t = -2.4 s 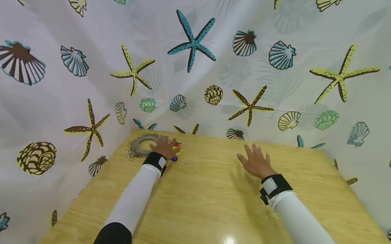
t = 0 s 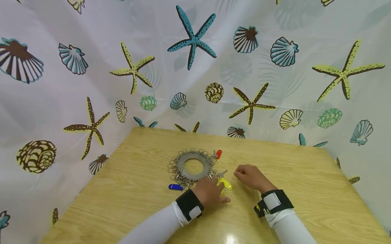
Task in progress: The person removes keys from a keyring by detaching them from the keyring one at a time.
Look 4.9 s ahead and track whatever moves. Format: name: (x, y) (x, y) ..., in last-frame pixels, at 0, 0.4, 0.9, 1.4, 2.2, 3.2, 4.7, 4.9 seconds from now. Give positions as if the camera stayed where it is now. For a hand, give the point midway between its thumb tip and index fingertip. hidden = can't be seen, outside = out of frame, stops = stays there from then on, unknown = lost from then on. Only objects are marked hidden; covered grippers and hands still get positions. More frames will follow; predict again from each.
metal key organizer disc with rings and tagged keys: (194, 166) (199, 171) stops
key with red tag: (218, 155) (224, 159) (227, 164) hidden hidden hidden hidden hidden
key with yellow tag: (225, 183) (230, 188) stops
left hand: (226, 188) (232, 199) (222, 187) (218, 181) (221, 172) (223, 166) (221, 164) (219, 163)
right hand: (234, 171) (230, 167) (226, 166) (232, 169) (226, 164) (222, 164) (223, 163) (223, 160)

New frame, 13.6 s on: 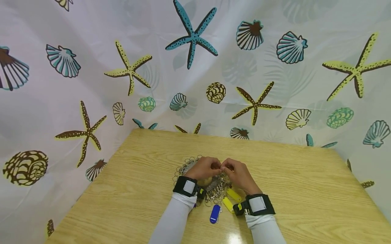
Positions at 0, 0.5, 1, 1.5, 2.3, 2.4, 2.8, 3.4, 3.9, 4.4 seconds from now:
key with red tag: hidden hidden hidden (249, 170) (297, 174) (300, 176) (301, 178) (301, 178) (301, 178) hidden
right hand: (221, 166) (221, 166) (226, 161) (246, 158) (290, 162) (293, 163) (296, 165) (298, 166) (298, 165) (274, 162)

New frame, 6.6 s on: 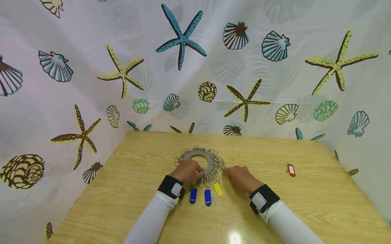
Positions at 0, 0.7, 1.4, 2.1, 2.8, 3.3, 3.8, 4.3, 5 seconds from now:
key with yellow tag: hidden hidden hidden (231, 170) (226, 163) (224, 162) (222, 161) hidden hidden
left hand: (203, 172) (201, 164) (202, 163) (220, 150) (219, 151) (217, 153) stops
right hand: (224, 172) (226, 164) (226, 162) (227, 161) (223, 152) (218, 150) stops

